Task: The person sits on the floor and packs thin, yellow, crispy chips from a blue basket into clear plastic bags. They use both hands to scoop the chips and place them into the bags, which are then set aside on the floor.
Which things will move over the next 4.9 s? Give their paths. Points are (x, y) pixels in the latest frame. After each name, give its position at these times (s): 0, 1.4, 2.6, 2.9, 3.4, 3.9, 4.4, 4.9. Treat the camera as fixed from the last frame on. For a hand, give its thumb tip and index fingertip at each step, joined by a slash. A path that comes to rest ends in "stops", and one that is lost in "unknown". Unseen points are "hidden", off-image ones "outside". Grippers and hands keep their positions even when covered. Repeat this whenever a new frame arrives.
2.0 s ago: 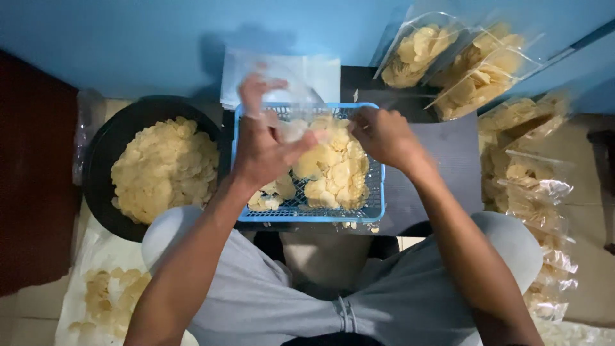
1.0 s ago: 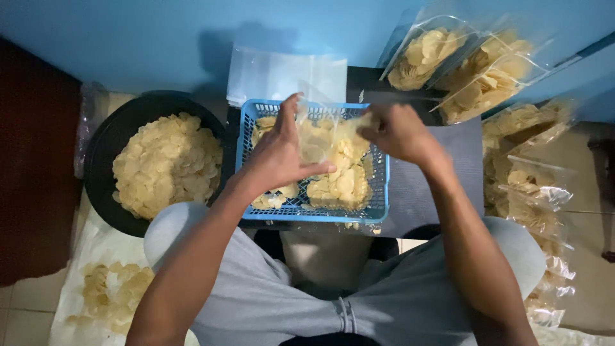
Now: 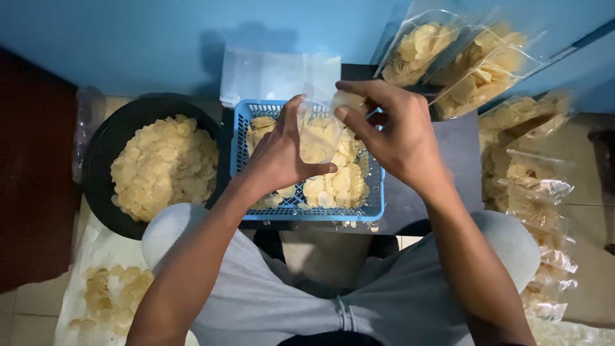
clear plastic bag: (319, 133) (302, 116) (319, 128) (318, 127) (311, 123) (311, 120) (310, 119) (316, 127)
left hand: (336, 169)/(304, 99) (325, 148)/(282, 90) (335, 165)/(300, 97) (336, 162)/(300, 97) (330, 158)/(293, 95) (330, 156)/(294, 94) (329, 157)/(293, 95) (335, 159)/(299, 92)
right hand: (341, 109)/(337, 86) (355, 132)/(359, 131) (343, 96)/(339, 97) (345, 95)/(331, 88) (339, 146)/(344, 137) (334, 147)/(337, 138) (335, 149)/(340, 133) (363, 85)/(368, 75)

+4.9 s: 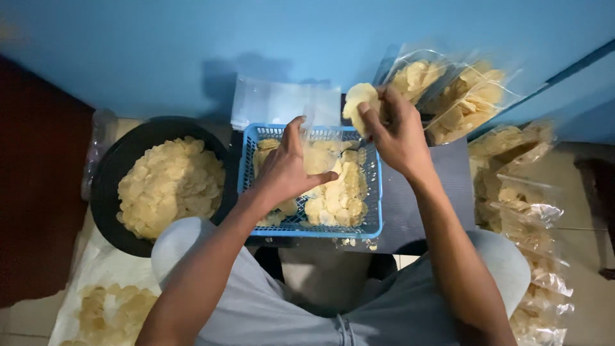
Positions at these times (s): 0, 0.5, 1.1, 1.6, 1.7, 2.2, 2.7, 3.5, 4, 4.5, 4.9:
handful of yellow chips: (361, 106) (354, 117) (355, 123) (331, 128) (322, 119) hidden hidden hidden hidden hidden hidden
handful of yellow chips: hidden hidden hidden hidden hidden hidden hidden (352, 119) (338, 122) (333, 128) hidden
right hand: (362, 110)/(366, 102) (342, 122)/(356, 119) (341, 119)/(344, 103) (354, 137)/(332, 98) (355, 139)/(330, 104) (337, 174)/(344, 166) (337, 169)/(338, 164) (347, 113)/(359, 104) (338, 116)/(332, 107) (341, 118)/(336, 104) (364, 106)/(348, 105)

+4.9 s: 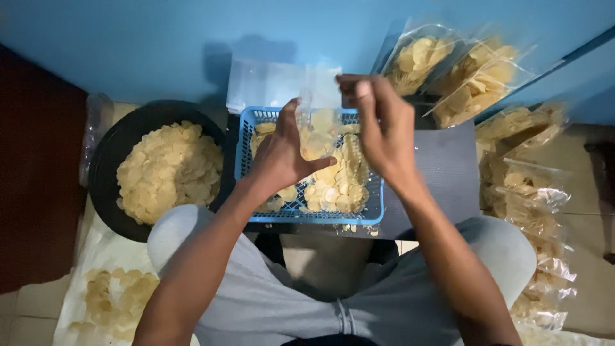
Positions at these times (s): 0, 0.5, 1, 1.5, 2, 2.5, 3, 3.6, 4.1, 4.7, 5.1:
clear plastic bag: (318, 130) (291, 112) (297, 115) (322, 131) (322, 130) (322, 130) (301, 116) (284, 111) (318, 134) (325, 134) (325, 133)
handful of yellow chips: hidden hidden hidden hidden hidden hidden hidden hidden (364, 99) (351, 108) (333, 120)
left hand: (334, 160)/(300, 98) (318, 130)/(269, 91) (329, 152)/(275, 90) (342, 166)/(305, 96) (345, 163)/(303, 93) (342, 162)/(302, 96) (328, 145)/(277, 86) (315, 136)/(258, 80) (335, 163)/(296, 99) (342, 165)/(308, 99) (340, 165)/(307, 99)
right hand: (364, 85)/(348, 84) (321, 172)/(325, 145) (341, 145)/(344, 137) (345, 102)/(355, 86) (344, 100)/(344, 98) (334, 107)/(333, 105) (335, 132)/(343, 128) (323, 163)/(327, 160) (375, 88)/(365, 82) (342, 110)/(341, 89) (342, 110)/(335, 88)

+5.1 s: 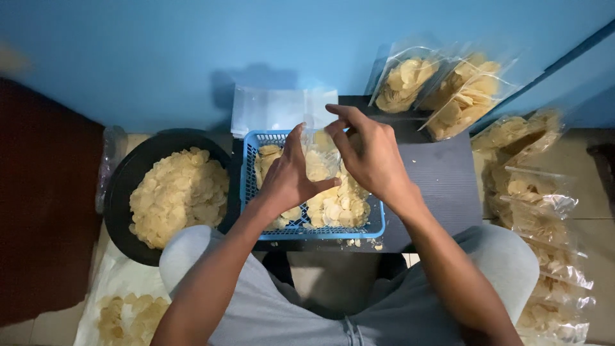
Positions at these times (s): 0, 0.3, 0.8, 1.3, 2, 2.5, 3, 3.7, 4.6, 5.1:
clear plastic bag: (322, 152) (322, 152) (291, 137) (277, 135) (309, 147) (317, 155) (323, 161) (323, 160) (233, 142) (237, 145)
handful of yellow chips: hidden hidden hidden hidden hidden (352, 127) (332, 143) (326, 139) hidden hidden
left hand: (337, 181)/(303, 123) (340, 180)/(305, 122) (320, 159)/(276, 115) (308, 155)/(261, 127) (331, 168)/(288, 127) (344, 184)/(302, 133) (342, 189)/(304, 134) (341, 191)/(302, 134) (261, 149)/(204, 129) (278, 159)/(204, 122)
right hand: (334, 130)/(327, 111) (338, 121)/(330, 92) (348, 134)/(351, 131) (347, 188)/(341, 170) (349, 160)/(355, 163) (360, 118)/(362, 116) (341, 142)/(345, 128) (333, 129)/(334, 129) (295, 206)/(295, 172) (293, 184)/(290, 167)

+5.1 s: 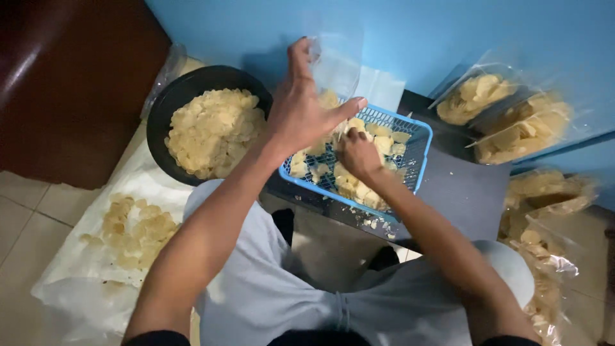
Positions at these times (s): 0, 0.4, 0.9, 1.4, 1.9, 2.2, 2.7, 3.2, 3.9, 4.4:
clear plastic bag: (334, 77) (363, 93) (353, 106) (362, 109) (368, 113) (370, 114) (378, 114) (362, 114) (367, 108) (366, 98)
handful of yellow chips: hidden hidden hidden hidden (404, 81) (393, 90) (394, 90) hidden hidden hidden
left hand: (364, 103)/(316, 45) (374, 131)/(357, 66) (361, 131)/(351, 73) (360, 144)/(361, 79) (374, 145)/(360, 77) (379, 148)/(360, 80) (389, 142)/(372, 75) (375, 137)/(356, 77) (368, 139)/(361, 78) (373, 130)/(360, 68)
right hand: (335, 150)/(338, 135) (370, 144)/(369, 120) (380, 163)/(374, 140) (377, 142)/(375, 139) (419, 75)/(418, 70) (407, 83)/(404, 82) (398, 97)/(395, 75) (403, 81)/(401, 78) (364, 159)/(365, 151) (389, 149)/(383, 137)

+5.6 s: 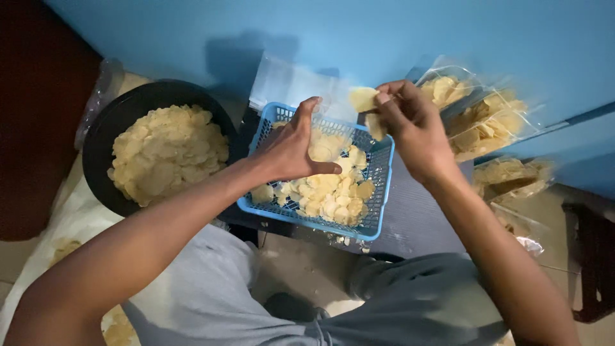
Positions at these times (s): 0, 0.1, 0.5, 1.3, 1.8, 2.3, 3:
right hand: (381, 96)/(375, 95) (375, 97)/(369, 93) (367, 104)/(364, 100) (359, 145)/(351, 139) (337, 172)/(336, 164) (361, 120)/(367, 111) (370, 110)/(361, 102)

